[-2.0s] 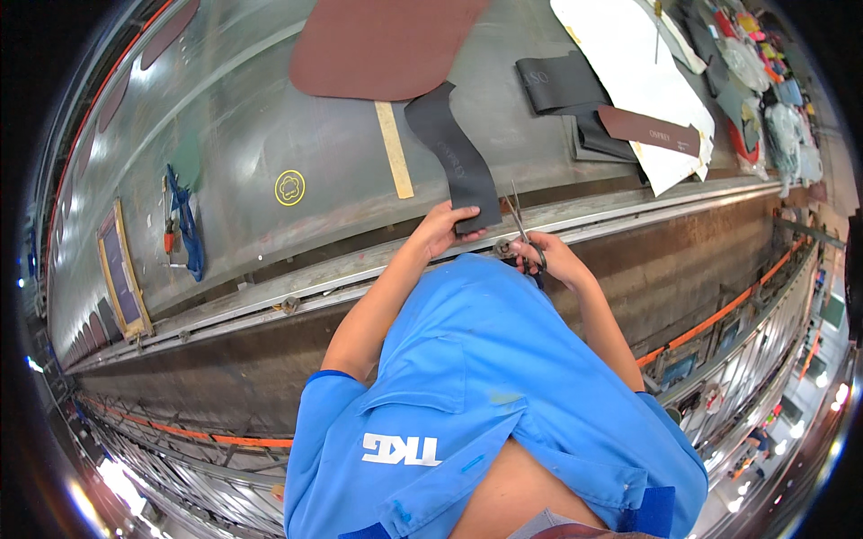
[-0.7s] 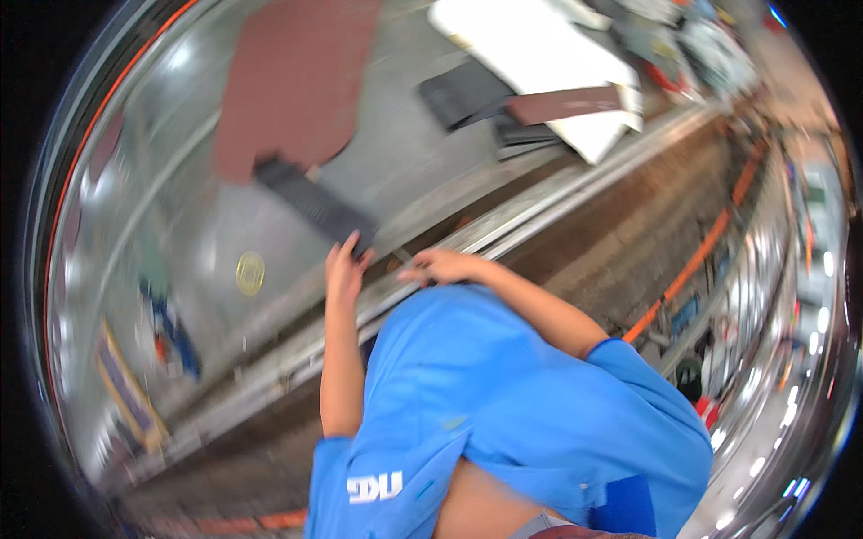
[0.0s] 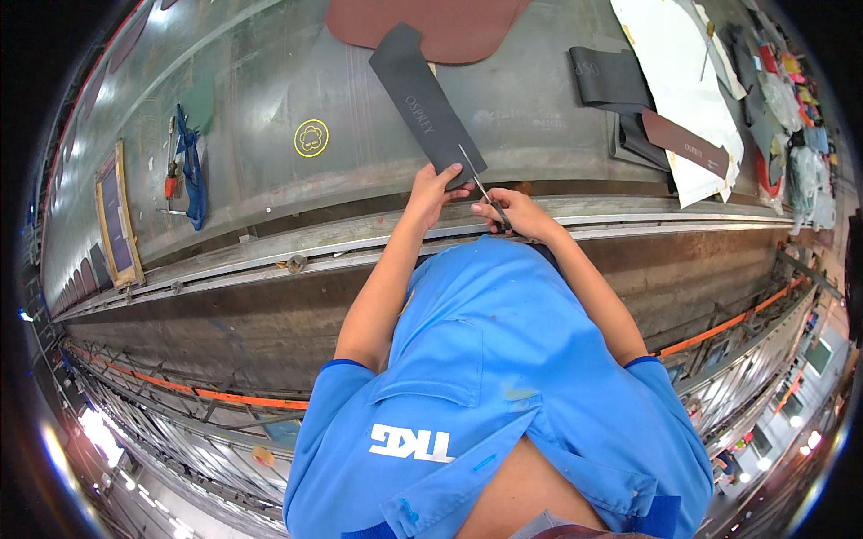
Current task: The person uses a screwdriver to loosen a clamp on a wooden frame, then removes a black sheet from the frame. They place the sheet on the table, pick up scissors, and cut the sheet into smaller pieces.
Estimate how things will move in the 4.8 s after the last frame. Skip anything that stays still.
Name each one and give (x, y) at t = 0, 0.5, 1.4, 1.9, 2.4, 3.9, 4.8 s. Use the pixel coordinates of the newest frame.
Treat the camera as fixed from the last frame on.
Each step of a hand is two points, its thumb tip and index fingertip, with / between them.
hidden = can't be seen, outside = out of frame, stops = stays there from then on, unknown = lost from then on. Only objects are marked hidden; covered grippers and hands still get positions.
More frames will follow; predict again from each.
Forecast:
black OSPREY fabric piece: (423, 108) (422, 101) (433, 127) (438, 106) (436, 111) (446, 118) (451, 120)
black-handled scissors: (485, 195) (483, 189) (529, 217) (520, 208) (523, 207) (505, 206) (500, 203)
left hand: (457, 165)/(460, 165) (458, 160)/(460, 160) (449, 197)/(431, 196) (469, 170)/(460, 173) (465, 174)/(462, 175) (484, 178)/(477, 171) (485, 186)/(477, 178)
right hand: (473, 207)/(482, 212) (470, 204)/(483, 208) (516, 223)/(522, 232) (514, 213)/(516, 225) (512, 219)/(517, 228) (491, 220)/(503, 226) (482, 213)/(494, 223)

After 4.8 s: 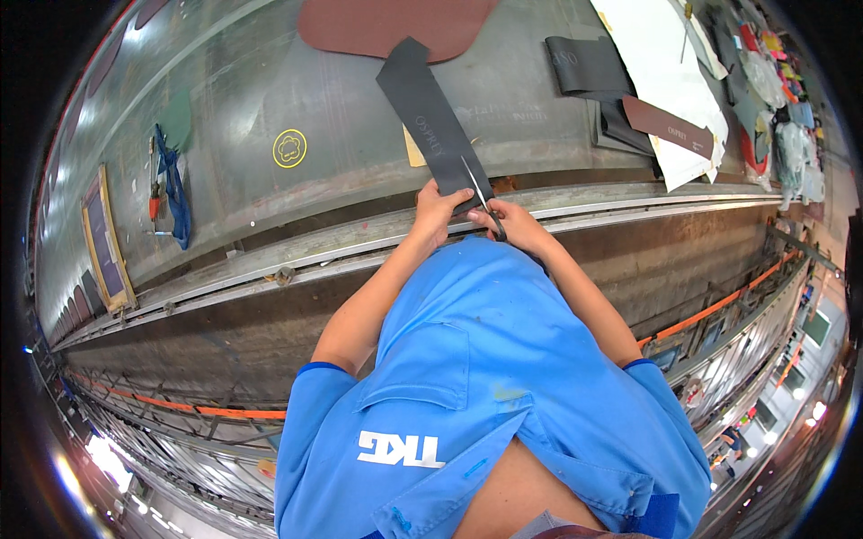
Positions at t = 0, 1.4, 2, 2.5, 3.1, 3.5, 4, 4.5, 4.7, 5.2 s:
black OSPREY fabric piece: (431, 124) (438, 126) (432, 133) (432, 126) (372, 137) (361, 135) (448, 142) stops
black-handled scissors: (485, 205) (478, 190) (525, 193) (486, 154) (481, 150) (473, 166) (496, 172) (464, 190) (461, 192) (456, 195)
small black fabric offcut strip: hidden hidden (458, 195) (477, 179) (447, 173) (433, 181) (438, 221) (431, 226) (428, 226) (420, 227)
left hand: (469, 189)/(461, 181) (470, 205)/(467, 194) (434, 185)/(427, 196) (448, 174)/(451, 187) (446, 179)/(439, 178) (406, 174)/(408, 167) (442, 185)/(426, 198) (441, 188)/(422, 200) stops
right hand: (468, 217)/(481, 225) (460, 196)/(471, 208) (520, 209)/(530, 209) (496, 175)/(504, 172) (489, 166)/(497, 173) (480, 180)/(501, 181) (498, 187)/(505, 187) (463, 205)/(473, 209) (460, 207)/(474, 211) (453, 212)/(470, 214)

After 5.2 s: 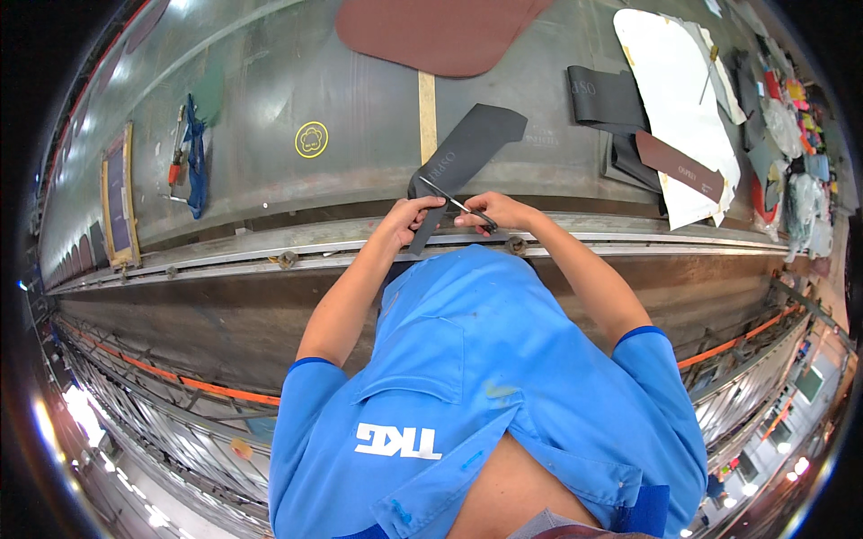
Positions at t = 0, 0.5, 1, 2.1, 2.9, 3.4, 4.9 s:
black OSPREY fabric piece: (460, 155) (466, 159) (454, 150) (470, 146) (271, 270) (274, 379) (123, 344)
black-handled scissors: (460, 206) (459, 207) (557, 163) (480, 181) (554, 116) (554, 116) hidden
small black fabric offcut strip: (423, 234) (419, 230) (433, 204) (450, 207) (463, 151) (450, 129) hidden
left hand: (441, 198)/(424, 207) (440, 199)/(420, 205) (409, 174)/(417, 185) (450, 171)/(453, 178) (268, 279)/(270, 276) (274, 362)/(279, 357) (152, 357)/(154, 357)
right hand: (455, 222)/(472, 227) (453, 223)/(466, 225) (533, 185)/(535, 179) (455, 195)/(465, 200) (482, 153)/(484, 125) (437, 132)/(434, 124) (120, 316)/(125, 310)

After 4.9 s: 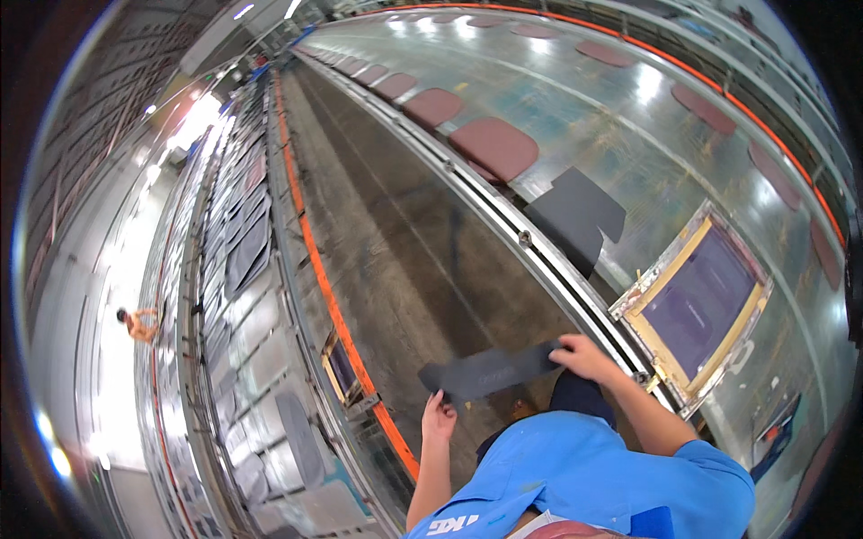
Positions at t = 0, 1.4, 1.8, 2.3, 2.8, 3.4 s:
black OSPREY fabric piece: (488, 373) (609, 173) (609, 161) (620, 180) (608, 186) (608, 186)
small black fabric offcut strip: hidden hidden (665, 248) (572, 302) (550, 336) (626, 380)
left hand: (441, 394)/(439, 391) (574, 175)/(568, 177) (588, 171)/(585, 155) (616, 216)/(630, 198) (638, 251)/(653, 235) (625, 360)/(624, 363)
right hand: (552, 358)/(555, 356) (648, 245)/(656, 258) (647, 240)/(669, 247) (568, 293)/(581, 293) (546, 327)/(546, 337) (634, 384)/(635, 383)

